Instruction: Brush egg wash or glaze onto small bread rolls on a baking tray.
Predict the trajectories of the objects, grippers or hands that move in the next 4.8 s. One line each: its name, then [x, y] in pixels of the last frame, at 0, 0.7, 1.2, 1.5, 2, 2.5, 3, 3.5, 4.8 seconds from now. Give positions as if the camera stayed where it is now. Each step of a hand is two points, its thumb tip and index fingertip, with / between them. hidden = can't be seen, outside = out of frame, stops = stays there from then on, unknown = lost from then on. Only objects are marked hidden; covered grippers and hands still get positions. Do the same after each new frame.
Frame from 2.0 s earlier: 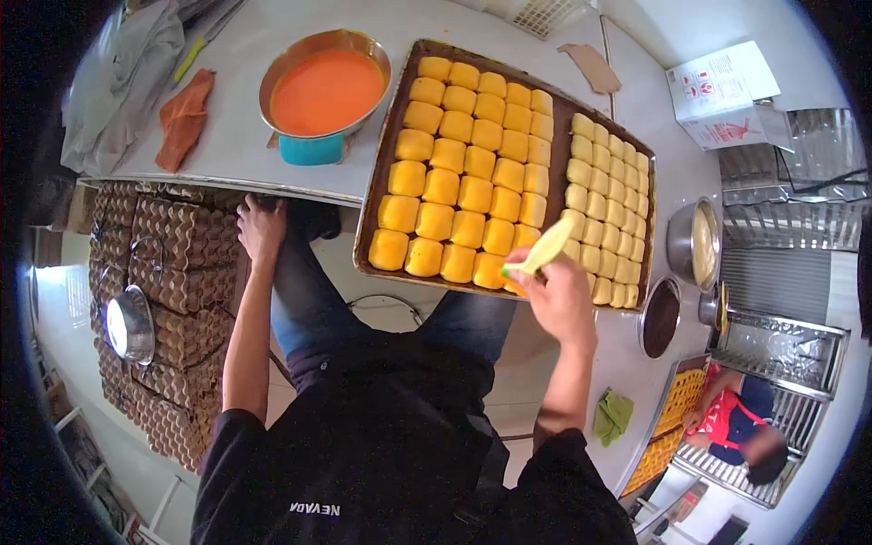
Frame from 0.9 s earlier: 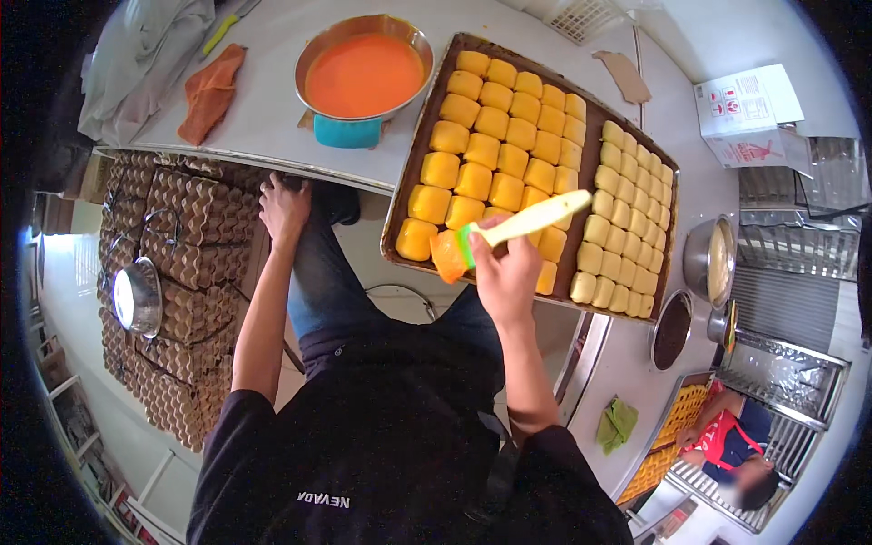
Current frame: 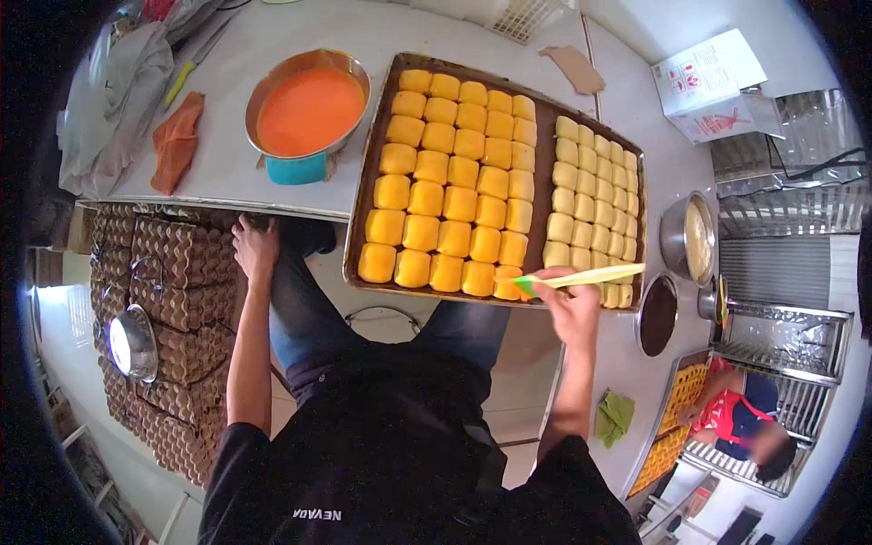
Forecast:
yellow-handled pastry brush with green head: [565, 279] [364, 29] [378, 33] [348, 79] [585, 151] [578, 103] [543, 86] [519, 76] [542, 167]
right hand: [536, 277]/[540, 269] [346, 52]/[359, 44] [317, 68]/[327, 52] [319, 92]/[326, 77] [548, 159]/[549, 147] [553, 109]/[552, 102] [534, 91]/[538, 84] [513, 93]/[518, 90] [529, 178]/[533, 170]

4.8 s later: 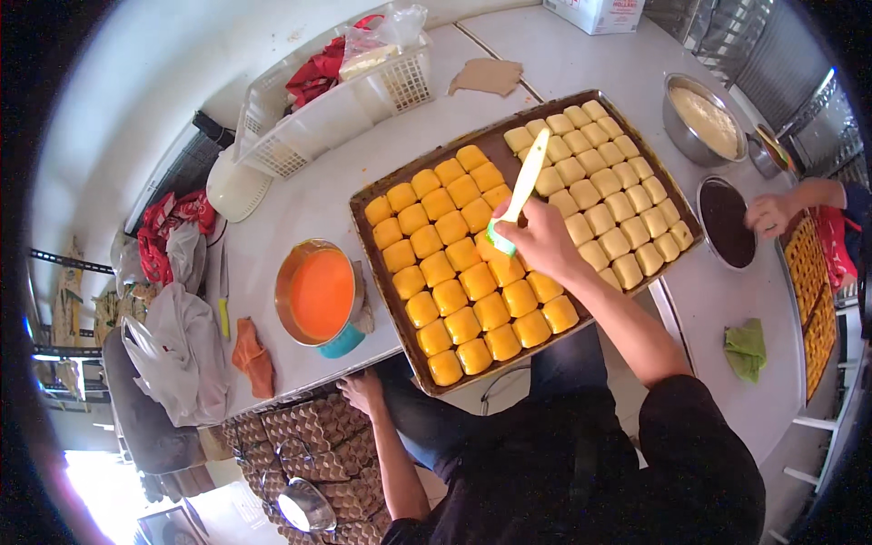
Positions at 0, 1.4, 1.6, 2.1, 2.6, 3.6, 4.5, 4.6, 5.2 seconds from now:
yellow-handled pastry brush with green head: [518, 199] [572, 299] [611, 282] [616, 268] [568, 202] [555, 147] [432, 114] [342, 169] [310, 245]
right hand: [515, 218]/[513, 208] [556, 309]/[563, 300] [590, 290]/[597, 284] [591, 275]/[597, 268] [555, 221]/[562, 213] [529, 161]/[529, 150] [416, 146]/[412, 138] [336, 196]/[335, 188] [318, 270]/[316, 257]

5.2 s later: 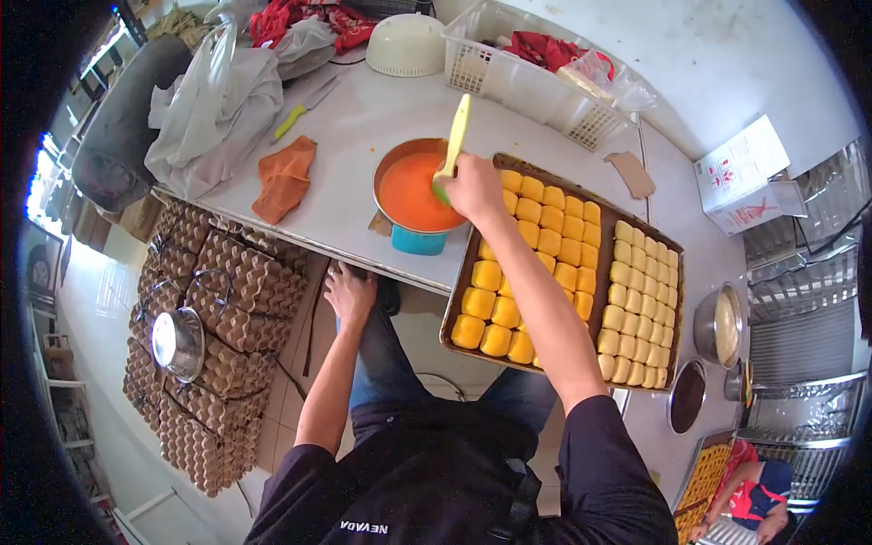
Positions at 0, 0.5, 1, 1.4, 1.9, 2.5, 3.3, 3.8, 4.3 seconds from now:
yellow-handled pastry brush with green head: [452, 153] [451, 157] [506, 167] [589, 235] [628, 321] [633, 204] [662, 216] [659, 222] [666, 252]
left hand: [371, 278]/[339, 267] [371, 276]/[340, 266] [369, 275]/[339, 264] [362, 278]/[328, 264] [353, 278]/[322, 266] [353, 290]/[336, 281] [352, 289]/[333, 278] [352, 287]/[330, 274] [358, 281]/[332, 265]
right hand: [439, 175]/[445, 164] [435, 169]/[444, 161] [477, 167]/[487, 163] [596, 232]/[588, 225] [620, 317]/[619, 315] [627, 229]/[626, 227] [645, 220]/[650, 213] [644, 226]/[651, 221] [644, 252]/[651, 248]

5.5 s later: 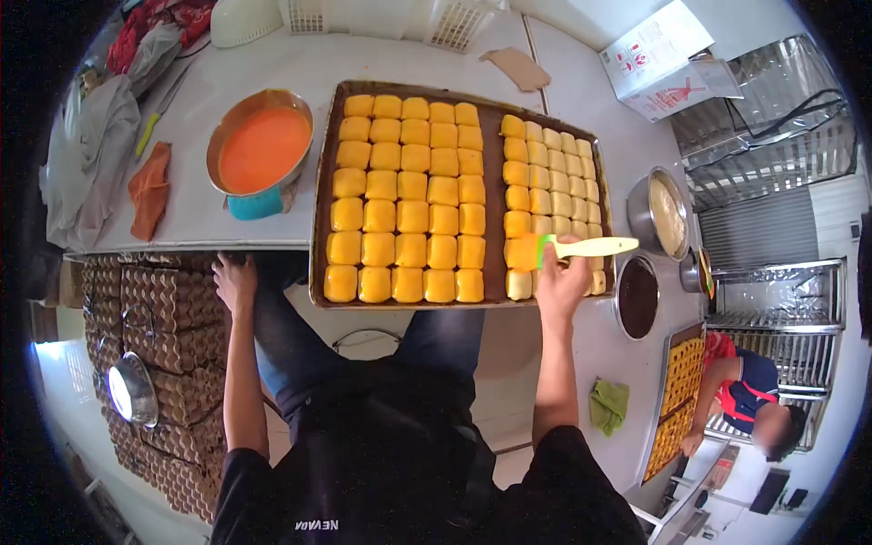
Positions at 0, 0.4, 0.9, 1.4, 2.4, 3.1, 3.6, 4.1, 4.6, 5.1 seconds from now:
yellow-handled pastry brush with green head: [570, 249] [555, 267] [481, 252] [484, 270] [556, 109] [570, 156] [544, 177] [562, 133] [269, 94] [281, 48]
right hand: [542, 247]/[551, 243] [540, 267]/[550, 260] [499, 252]/[492, 244] [503, 269]/[496, 261] [541, 112]/[547, 105] [558, 154]/[566, 153] [546, 177]/[551, 165] [537, 147]/[543, 136] [267, 120]/[270, 107] [248, 90]/[253, 73]

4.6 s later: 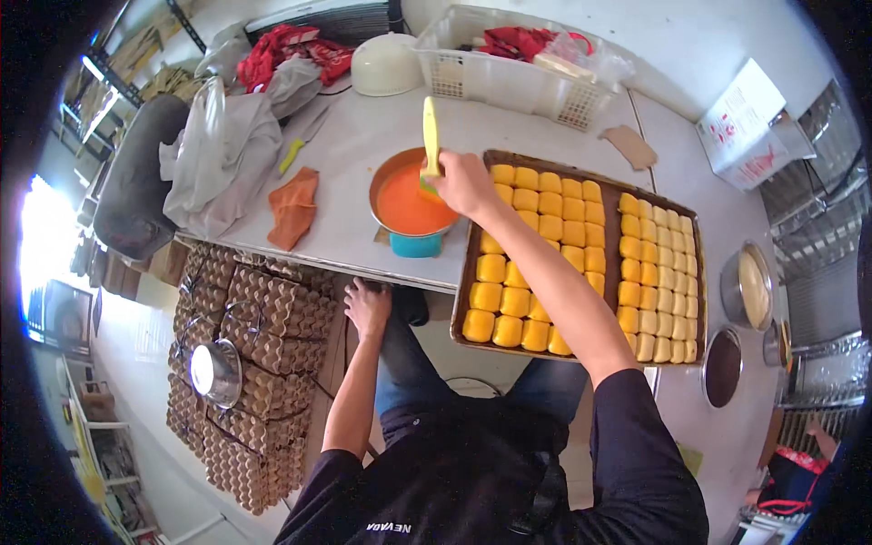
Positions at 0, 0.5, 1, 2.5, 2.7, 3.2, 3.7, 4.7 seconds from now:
yellow-handled pastry brush with green head: [431, 150] [453, 115] [511, 158] [649, 205] [652, 198] [654, 200] [673, 231] [676, 300]
left hand: [385, 285]/[354, 281] [383, 285]/[353, 279] [380, 285]/[349, 280] [365, 301]/[355, 294] [362, 303]/[353, 296] [369, 296]/[357, 288] [377, 288]/[354, 277] [373, 284]/[340, 276]
right hand: [429, 173]/[431, 162] [423, 145]/[427, 131] [501, 166]/[507, 157] [648, 213]/[646, 209] [647, 209]/[644, 207] [649, 207]/[651, 198] [663, 230]/[669, 226] [676, 298]/[683, 296]

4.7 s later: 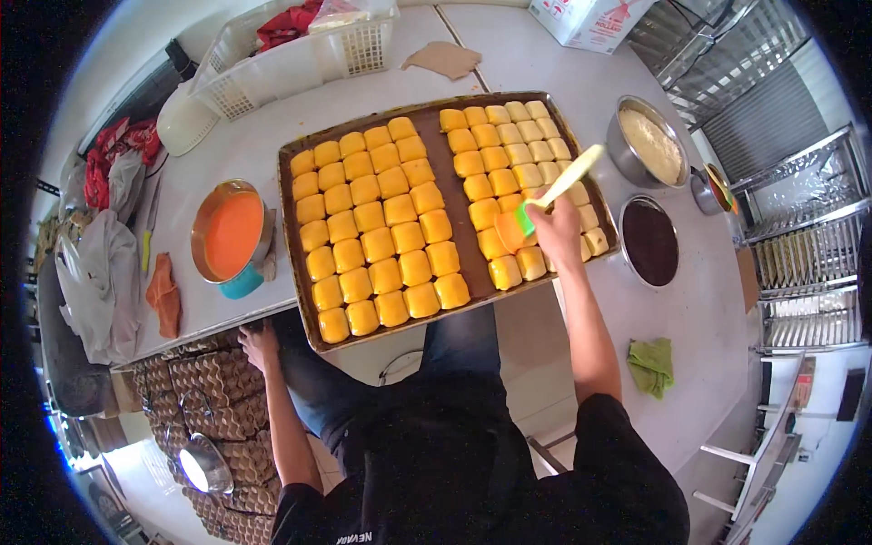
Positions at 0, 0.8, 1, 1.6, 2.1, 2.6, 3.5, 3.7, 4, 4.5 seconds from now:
yellow-handled pastry brush with green head: [549, 198] [571, 237] [537, 269] [454, 215] [423, 164] [540, 251] [595, 235] [541, 270] [538, 198] [543, 198]
right hand: [548, 195]/[556, 189] [554, 240]/[562, 236] [535, 259]/[541, 253] [445, 217]/[446, 205] [412, 172]/[421, 163] [521, 253]/[529, 246] [564, 233]/[571, 227] [537, 261]/[537, 259] [528, 202]/[523, 197] [530, 199]/[526, 195]

